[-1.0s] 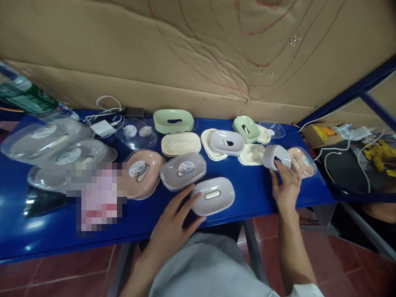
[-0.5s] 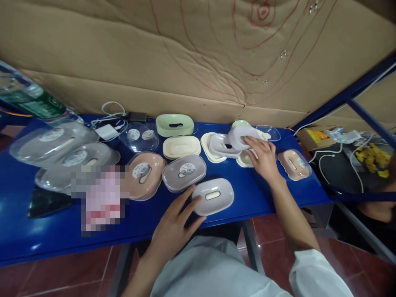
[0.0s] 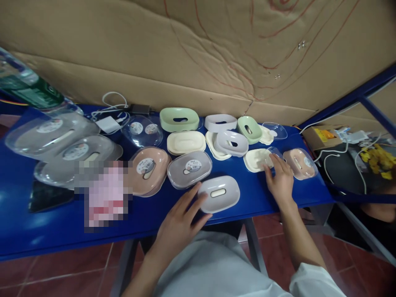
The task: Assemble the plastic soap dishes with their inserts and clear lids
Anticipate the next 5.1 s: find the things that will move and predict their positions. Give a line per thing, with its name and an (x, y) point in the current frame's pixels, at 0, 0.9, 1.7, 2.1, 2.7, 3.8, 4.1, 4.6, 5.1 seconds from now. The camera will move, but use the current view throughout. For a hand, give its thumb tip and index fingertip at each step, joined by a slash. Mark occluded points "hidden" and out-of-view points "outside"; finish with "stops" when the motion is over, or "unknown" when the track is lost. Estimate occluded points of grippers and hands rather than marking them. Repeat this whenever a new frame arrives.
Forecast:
lavender soap dish with cream base: (218, 195) (217, 197) (218, 193) (219, 194) (219, 195) (266, 161) stops
clear lid with sticker: (274, 156) (219, 194) (219, 191) (219, 191) (219, 192) (267, 158) stops
lavender slotted insert: (232, 143) (232, 143) (232, 143) (232, 143) (232, 143) (232, 143) (234, 142) (229, 184) (216, 194)
cream soap dish base: (257, 160) (257, 160) (257, 160) (257, 160) (257, 160) (229, 184) (227, 185) (208, 195) hidden
left hand: (208, 212)/(207, 195) (205, 213)/(204, 191) (205, 212)/(206, 199) (208, 211)/(213, 205) (210, 211)/(215, 202) (229, 218)/(236, 202) (211, 216)/(221, 202) (201, 214)/(214, 205) (202, 213)/(210, 201)
right hand: (266, 165)/(269, 154) (242, 211)/(239, 205) (233, 207)/(228, 200) (229, 209)/(226, 200) (230, 209)/(225, 195) (250, 197)/(241, 188) (238, 157)/(231, 145) (241, 201)/(230, 193) (227, 211)/(213, 206)

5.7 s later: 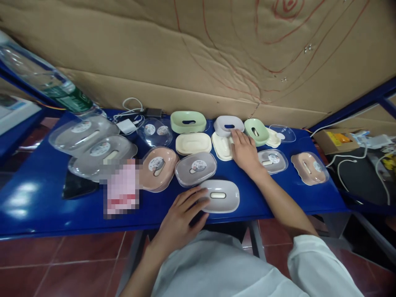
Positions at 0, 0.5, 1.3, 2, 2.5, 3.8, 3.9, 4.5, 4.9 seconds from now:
lavender slotted insert: (218, 196) (219, 195) (218, 196) (219, 197) (218, 199) (218, 206) (215, 204) (237, 168) (238, 150)
cream soap dish base: (222, 146) (222, 146) (222, 146) (222, 146) (222, 146) (222, 148) (228, 154) (258, 199) (217, 198)
clear lid with sticker: (282, 134) (282, 134) (281, 185) (220, 195) (219, 196) (219, 204) (217, 202) (240, 166) (238, 148)
left hand: (205, 211)/(212, 202) (205, 211)/(212, 202) (209, 222)/(216, 209) (216, 214)/(209, 190) (206, 215)/(209, 201) (211, 224)/(209, 212) (209, 223)/(207, 213) (236, 197)/(237, 178) (208, 216)/(218, 211)
right hand: (234, 145)/(231, 131) (229, 150)/(228, 142) (305, 181)/(290, 176) (225, 214)/(221, 194) (225, 215)/(217, 200) (227, 164)/(223, 154) (229, 175)/(230, 168) (271, 221)/(262, 211) (251, 171)/(241, 163)

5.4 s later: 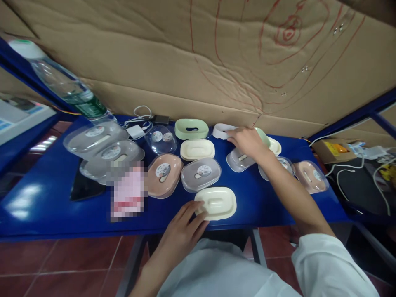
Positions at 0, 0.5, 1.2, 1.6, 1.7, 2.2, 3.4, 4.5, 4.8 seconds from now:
lavender slotted insert: (224, 131) (233, 197) (224, 199) (222, 199) (223, 199) (222, 200) (226, 202) (222, 203) (225, 204)
cream soap dish base: (215, 203) (209, 197) hidden hidden hidden hidden hidden hidden hidden
left hand: (205, 220)/(209, 214) (210, 217)/(213, 201) (210, 220)/(214, 211) (214, 221)/(214, 212) (214, 222)/(215, 212) (213, 218)/(215, 212) (215, 222)/(221, 218) (213, 219)/(215, 209) (216, 219)/(219, 208)
right hand: (228, 141)/(226, 136) (243, 216)/(233, 208) (229, 217)/(222, 213) (233, 212)/(226, 201) (239, 191)/(228, 180) (211, 136)/(210, 140) (257, 202)/(248, 189) (233, 220)/(227, 203) (216, 174)/(207, 170)

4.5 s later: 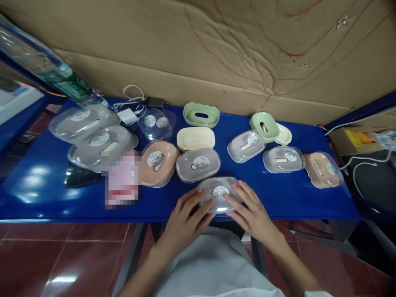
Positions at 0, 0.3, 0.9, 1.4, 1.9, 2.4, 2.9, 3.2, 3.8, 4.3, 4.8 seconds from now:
lavender slotted insert: (219, 196) (223, 196) (226, 196) (223, 191) (250, 155) stops
clear lid with sticker: (220, 194) (224, 193) (227, 193) (225, 188) (251, 151) stops
green slotted insert: (201, 115) (201, 115) (209, 108) (196, 110) (278, 206) (243, 201) (229, 202) (236, 183) (249, 184) (210, 190) (210, 190)
cream soap dish base: (196, 138) (196, 138) (196, 138) (196, 138) (196, 138) (199, 134) (201, 119) (208, 226) (212, 192) hidden hidden
left hand: (210, 212)/(212, 202) (212, 212)/(216, 202) (212, 213)/(216, 202) (214, 208)/(219, 198) (206, 165)/(219, 154) (196, 140)/(199, 125) (194, 122)/(192, 110) (195, 221)/(204, 205) (206, 194)/(212, 182) (197, 207)/(204, 196) (196, 206)/(202, 195)
right hand: (231, 213)/(225, 197) (213, 166)/(202, 161) (181, 115)/(180, 113) (206, 115)/(203, 116) (291, 217)/(289, 204) (262, 220)/(261, 229) (238, 222)/(230, 213) (243, 202)/(236, 192) (258, 202)/(254, 194) (215, 210)/(207, 202) (185, 167)/(179, 159)

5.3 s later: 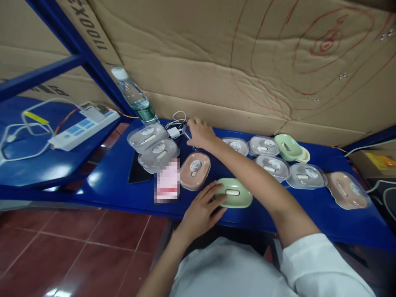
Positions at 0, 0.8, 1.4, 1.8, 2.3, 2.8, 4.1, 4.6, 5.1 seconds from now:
green slotted insert: (233, 193) (232, 196) (232, 195) (233, 190) (229, 162) (234, 153) stops
green slotted insert: (288, 147) (288, 147) (288, 147) (288, 147) (288, 147) (288, 147) (288, 147) (288, 147) (300, 148)
cream soap dish base: (303, 155) (303, 155) (303, 155) (303, 155) (303, 155) (303, 155) (337, 170) (246, 203) (244, 205)
clear lid with sticker: (192, 134) (233, 193) (233, 193) (234, 187) (231, 158) (235, 149) stops
clear lid with sticker: (206, 140) (206, 140) (206, 140) (206, 140) (208, 136) (214, 134) (230, 180) (225, 179) (225, 179)
left hand: (224, 208)/(229, 200) (222, 209)/(225, 190) (222, 207)/(224, 194) (220, 200)/(224, 185) (215, 143)/(202, 132) (219, 148)/(209, 129) (227, 194)/(233, 176) (239, 219)/(250, 212) (235, 229)/(255, 223)
right hand: (191, 143)/(189, 125) (240, 208)/(227, 194) (234, 210)/(223, 198) (236, 203)/(231, 191) (234, 170)/(230, 159) (286, 160)/(279, 152) (348, 182)/(343, 181) (275, 201)/(268, 190) (319, 165)/(308, 167)

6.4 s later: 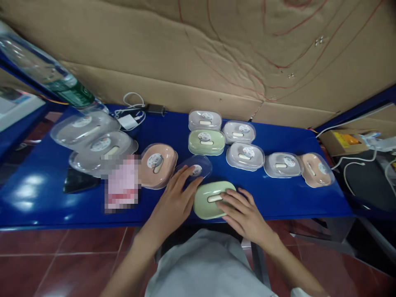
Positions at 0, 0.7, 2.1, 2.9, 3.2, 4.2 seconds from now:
green slotted insert: (215, 200) (227, 189) (231, 188) (207, 178) (195, 167) (196, 169)
clear lid with sticker: (195, 170) (211, 184) (234, 187) (208, 176) (196, 164) (196, 165)
peach lidded soap dish: (157, 165) (157, 165) (157, 165) (157, 165) (162, 139) (181, 126)
large grey lidded soap dish: (103, 152) (103, 152) (103, 152) (103, 152) (103, 152) (145, 136)
left hand: (194, 191)/(202, 179) (210, 201)/(216, 187) (210, 203)/(230, 196) (162, 180)/(156, 166) (165, 152)/(157, 142) (151, 143)/(145, 126)
right hand: (227, 214)/(218, 205) (238, 204)/(243, 186) (243, 205)/(243, 192) (224, 193)/(216, 181) (214, 180)/(205, 169) (251, 146)/(241, 142)

